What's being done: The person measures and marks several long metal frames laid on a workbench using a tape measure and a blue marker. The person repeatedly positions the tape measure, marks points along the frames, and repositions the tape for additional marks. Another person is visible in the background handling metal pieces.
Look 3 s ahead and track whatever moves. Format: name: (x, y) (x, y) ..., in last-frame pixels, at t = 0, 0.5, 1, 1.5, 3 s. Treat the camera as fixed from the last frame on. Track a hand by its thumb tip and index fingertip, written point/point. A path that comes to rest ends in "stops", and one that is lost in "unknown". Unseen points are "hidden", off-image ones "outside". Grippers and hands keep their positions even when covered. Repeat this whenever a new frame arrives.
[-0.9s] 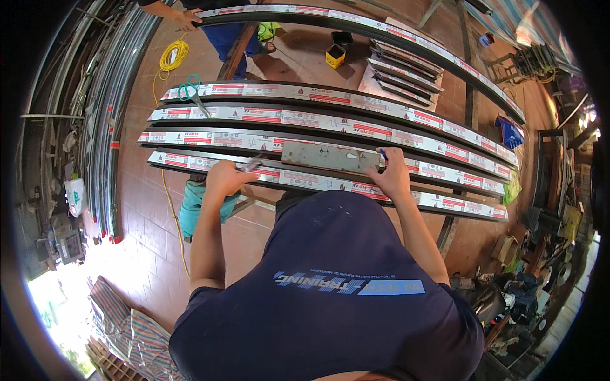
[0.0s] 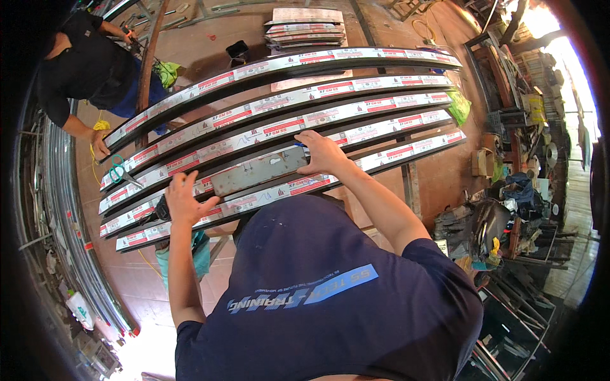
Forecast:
left hand: (212, 200)/(193, 172) (234, 194)/(216, 166) (236, 189)/(218, 162) (243, 186)/(223, 160) (243, 188)/(225, 161)
right hand: (300, 172)/(297, 137) (303, 170)/(299, 137) (305, 166)/(305, 139) (305, 132)/(299, 144) (284, 153)/(287, 149)

